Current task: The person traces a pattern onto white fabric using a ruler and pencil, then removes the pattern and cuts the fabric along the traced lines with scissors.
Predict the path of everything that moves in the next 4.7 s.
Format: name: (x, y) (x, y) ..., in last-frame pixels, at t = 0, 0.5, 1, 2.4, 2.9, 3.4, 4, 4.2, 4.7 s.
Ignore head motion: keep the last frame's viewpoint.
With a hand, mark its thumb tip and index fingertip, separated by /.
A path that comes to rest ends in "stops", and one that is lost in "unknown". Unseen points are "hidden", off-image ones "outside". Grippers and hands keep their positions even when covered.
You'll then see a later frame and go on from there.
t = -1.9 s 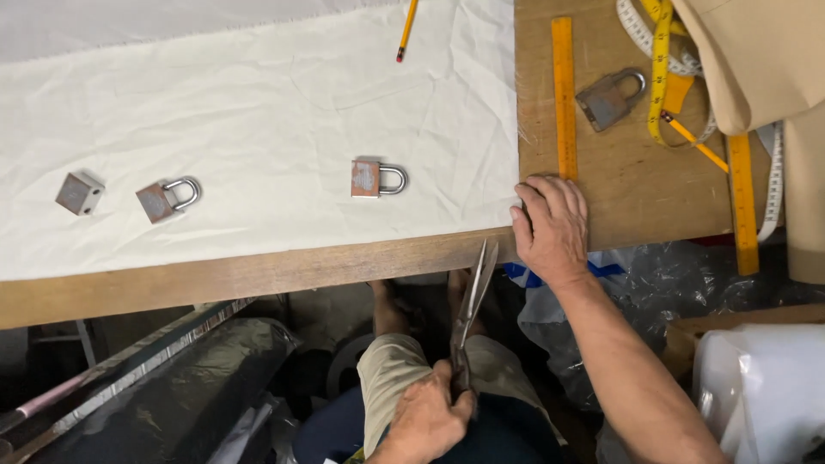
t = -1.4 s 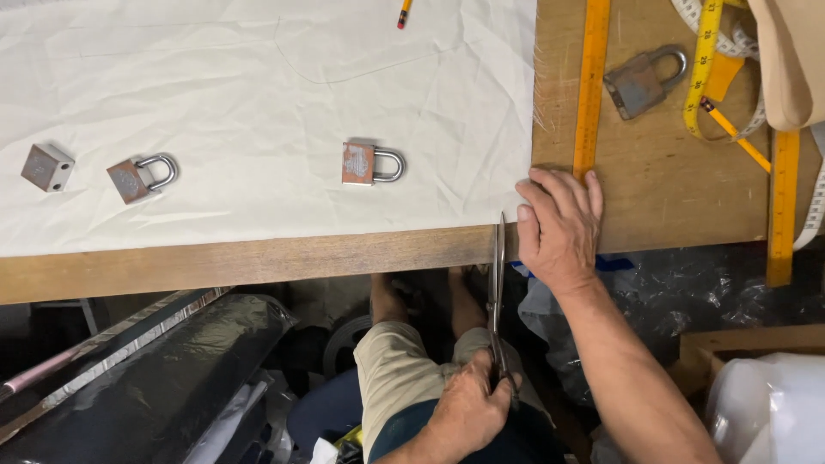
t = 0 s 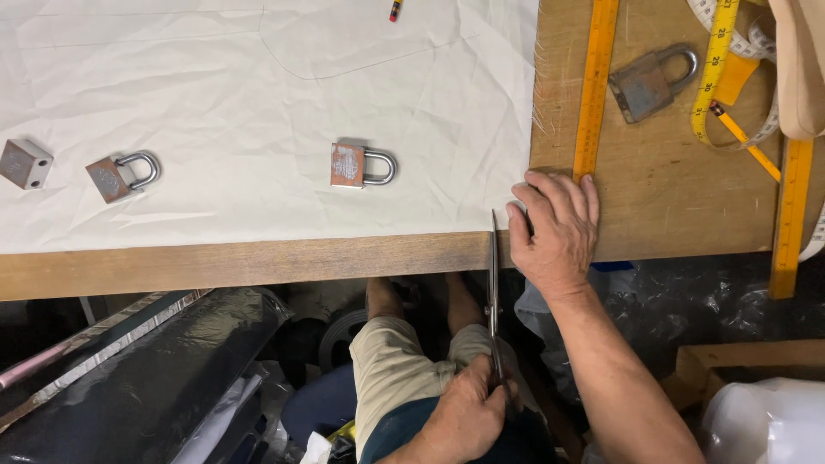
large metal scissors: (492, 311) (492, 303) (490, 298) (481, 285) (473, 280) (464, 275) (449, 266) (446, 261) (439, 249)
left hand: (507, 386)/(514, 382) (507, 377)/(509, 372) (504, 372)/(502, 369) (487, 361)/(490, 357) (471, 356)/(473, 354) (458, 349)/(453, 351) (434, 336)/(432, 337) (426, 332)/(421, 334) (407, 318)/(402, 319)
right hand: (511, 203)/(516, 191) (511, 202)/(515, 190) (512, 202)/(515, 189) (511, 203)/(514, 180) (511, 202)/(515, 179) (511, 201)/(515, 178) stops

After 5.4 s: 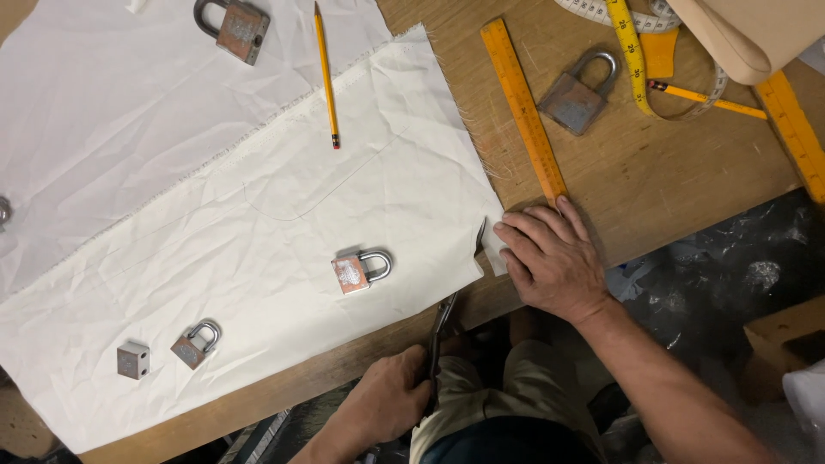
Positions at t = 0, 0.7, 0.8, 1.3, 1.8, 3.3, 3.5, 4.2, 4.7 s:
large metal scissors: (445, 309) (437, 303) (438, 302) (432, 297) (435, 287) (503, 347) (535, 320) (551, 263) (554, 259)
short orange ruler: (526, 115) (526, 115) (526, 115) (526, 115) (526, 115) (544, 167) stops
left hand: (426, 384)/(413, 385) (407, 372)/(395, 372) (407, 370)/(396, 370) (399, 360)/(397, 358) (396, 349)/(392, 352) (518, 445)/(516, 440) (576, 400)/(569, 369) (613, 320)/(604, 320) (618, 317)/(612, 313)
right hand: (503, 248)/(498, 227) (505, 249)/(498, 227) (505, 248)/(498, 225) (505, 248)/(499, 225) (506, 249)/(500, 226) (483, 170)/(464, 137) (440, 163)/(419, 129) (447, 170)/(426, 133) (447, 170)/(426, 134)

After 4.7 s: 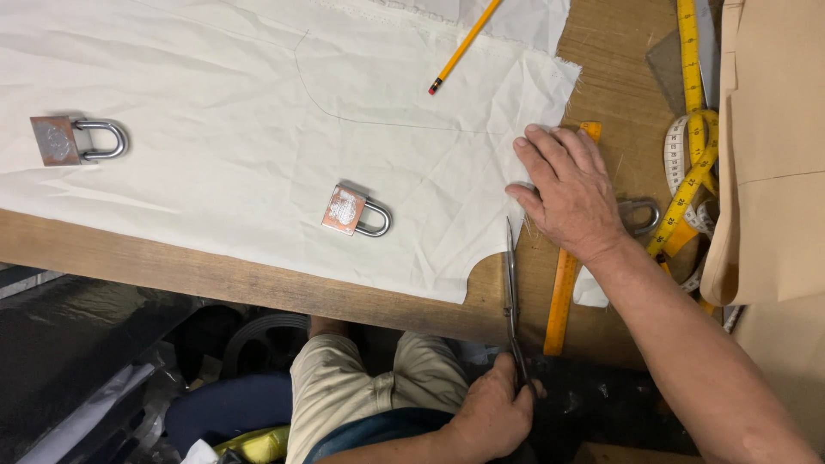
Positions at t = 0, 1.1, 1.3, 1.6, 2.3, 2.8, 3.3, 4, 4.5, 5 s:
large metal scissors: (512, 312) (512, 317) (513, 307) (513, 294) (512, 293) (511, 274) (510, 275) (509, 257) (510, 238) (510, 235)
left hand: (534, 386)/(525, 379) (532, 390)/(534, 385) (536, 379)/(522, 375) (535, 368)/(524, 365) (535, 367)/(528, 367) (534, 347)/(526, 348) (532, 347)/(524, 349) (532, 328)/(524, 333) (536, 311)/(525, 314) (532, 306)/(534, 311)
right hand: (506, 185)/(520, 143) (522, 195)/(521, 145) (523, 195)/(520, 145) (524, 194)/(522, 146) (522, 200)/(522, 145) (521, 204)/(522, 143) stops

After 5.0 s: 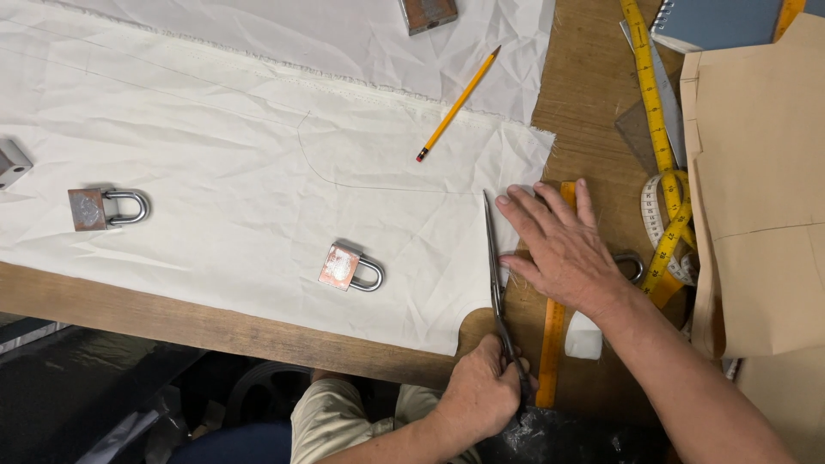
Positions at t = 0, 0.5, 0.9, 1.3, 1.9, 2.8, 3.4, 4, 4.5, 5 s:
large metal scissors: (495, 290) (497, 291) (500, 323) (281, 423) outside outside outside outside outside outside
left hand: (518, 361)/(520, 366) (515, 365)/(524, 367) (520, 411)/(510, 411) outside outside outside outside outside outside outside
right hand: (503, 262)/(501, 199) (502, 263)/(485, 208) (508, 261)/(508, 190) (470, 251)/(479, 205) (156, 392)/(179, 395) (165, 320)/(164, 363) outside outside outside outside

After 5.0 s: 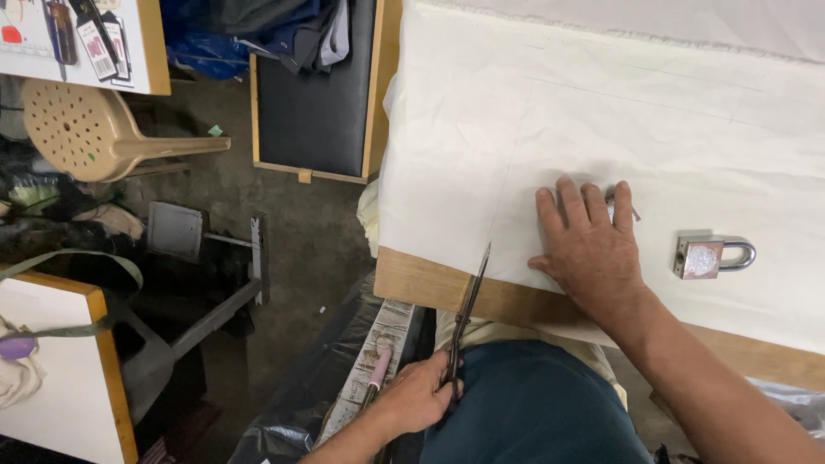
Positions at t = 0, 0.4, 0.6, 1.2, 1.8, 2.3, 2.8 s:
large metal scissors: (463, 318) (465, 317) (472, 303) (474, 293) (484, 267) (490, 250) (497, 228)
left hand: (459, 382)/(454, 378) (464, 381)/(463, 373) (470, 368)/(466, 363) (473, 356)/(475, 354) (480, 333)/(481, 338) (487, 318)/(489, 322) (492, 298)/(499, 303)

